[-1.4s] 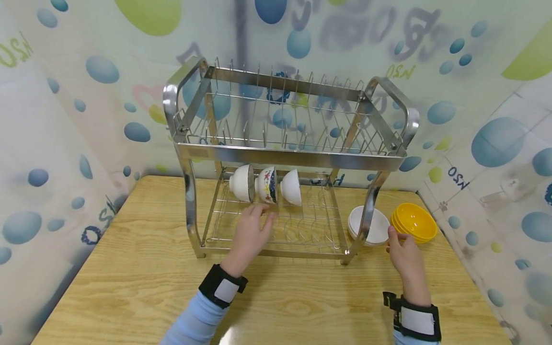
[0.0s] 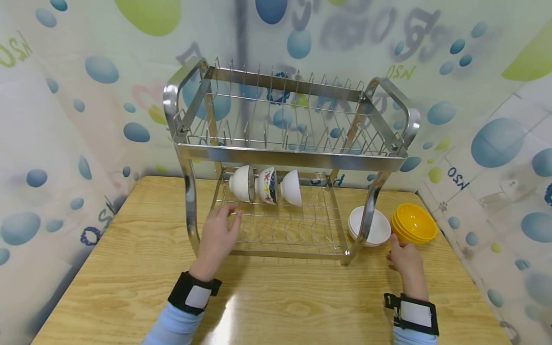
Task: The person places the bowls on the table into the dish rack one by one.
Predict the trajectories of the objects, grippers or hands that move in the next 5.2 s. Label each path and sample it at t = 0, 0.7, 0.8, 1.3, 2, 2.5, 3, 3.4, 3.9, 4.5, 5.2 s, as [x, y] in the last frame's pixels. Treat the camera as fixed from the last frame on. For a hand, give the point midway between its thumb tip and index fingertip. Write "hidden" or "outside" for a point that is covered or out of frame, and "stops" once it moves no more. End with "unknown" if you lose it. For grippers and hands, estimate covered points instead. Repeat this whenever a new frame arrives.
white bowl: [370, 224] [370, 224] [370, 224] [370, 225] [371, 227] [372, 227] [373, 227] [380, 225] [392, 227] [401, 227] [397, 229]
left hand: [234, 210] [228, 212] [228, 212] [228, 212] [230, 212] [230, 212] [231, 211] [234, 211] [239, 208] [248, 207] [257, 207]
right hand: [392, 240] [384, 239] [383, 239] [381, 241] [384, 240] [389, 239] [391, 236] [399, 233] [411, 235] [422, 234] [419, 229]

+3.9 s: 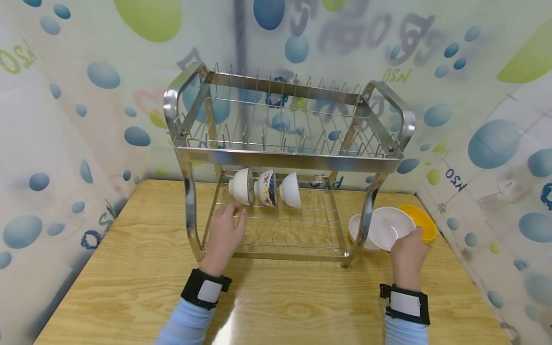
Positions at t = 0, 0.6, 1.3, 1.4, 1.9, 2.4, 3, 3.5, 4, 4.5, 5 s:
white bowl: [391, 228] [399, 228] [395, 230] [390, 231] [360, 235] [337, 236] [325, 234] [315, 233] [309, 233] [305, 232] [304, 233]
left hand: [238, 210] [248, 209] [256, 209] [256, 209] [255, 209] [265, 210] [277, 212] [287, 213] stops
right hand: [410, 236] [420, 235] [417, 230] [411, 229] [379, 229] [354, 228] [342, 225] [332, 223] [325, 222] [321, 222] [320, 223]

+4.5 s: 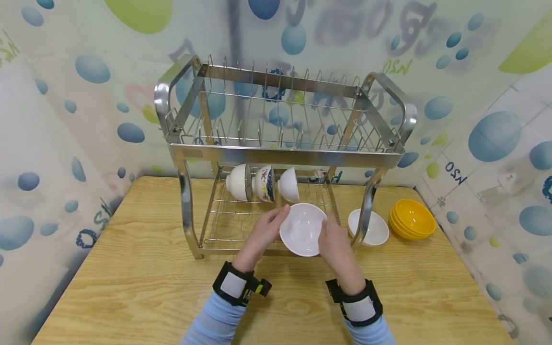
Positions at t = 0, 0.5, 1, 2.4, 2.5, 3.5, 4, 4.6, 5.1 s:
white bowl: [304, 229] [303, 230] [301, 230] [291, 220] [290, 220] [282, 216] [281, 215] [289, 212] [300, 196]
left hand: [286, 208] [286, 210] [286, 216] [273, 209] [272, 209] [264, 206] [263, 205] [272, 200] [289, 182]
right hand: [320, 218] [319, 219] [316, 219] [351, 226] [357, 226] [352, 231] stops

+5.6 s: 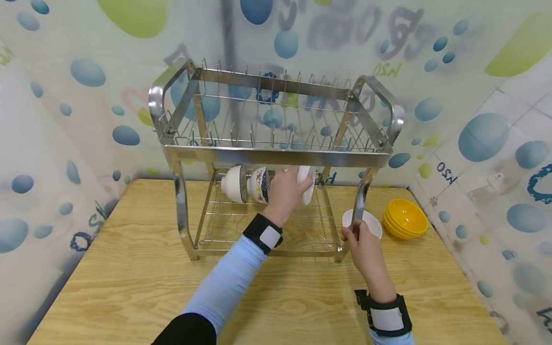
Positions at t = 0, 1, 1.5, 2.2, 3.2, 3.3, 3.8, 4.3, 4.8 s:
white bowl: [305, 185] [315, 177] [316, 177] [314, 177] [310, 178] stops
left hand: [301, 175] [313, 174] [313, 175] [310, 175] [306, 177] [306, 177] [309, 187] [309, 189] [307, 184]

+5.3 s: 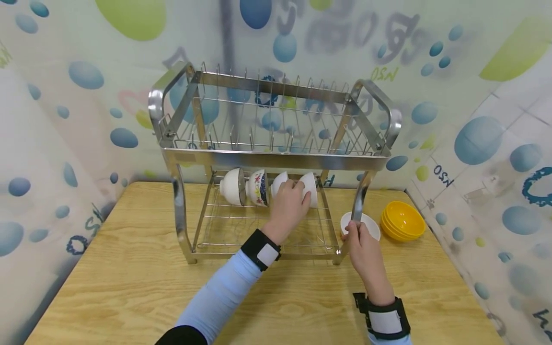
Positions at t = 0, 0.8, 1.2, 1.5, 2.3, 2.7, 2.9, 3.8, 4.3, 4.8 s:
white bowl: [361, 228] [361, 228] [361, 228] [361, 228] [361, 228] [360, 230] [360, 230] [367, 232] [372, 230] [381, 226]
left hand: [301, 191] [278, 209] [269, 211] [258, 213] [228, 210] [223, 209] [221, 209] [220, 207] [223, 205] [225, 204]
right hand: [344, 225] [369, 227] [381, 238] [386, 242] [376, 242] [371, 242] [372, 241] [384, 240] [387, 241] [397, 234]

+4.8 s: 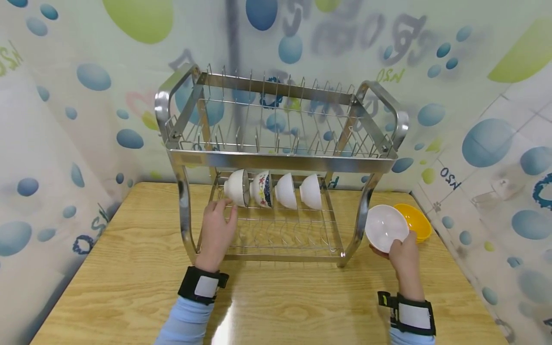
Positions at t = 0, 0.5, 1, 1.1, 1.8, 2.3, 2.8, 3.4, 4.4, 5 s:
white bowl: [386, 229] [396, 228] [380, 232] [375, 234] [343, 237] [322, 238] [308, 236] [301, 235] stops
left hand: [230, 205] [233, 204] [242, 203] [243, 202] [258, 205] [269, 210] [278, 213] [282, 215] [284, 221] [282, 222]
right hand: [402, 237] [412, 233] [395, 231] [390, 231] [358, 232] [337, 232] [324, 229] [317, 226] [314, 228] [312, 228]

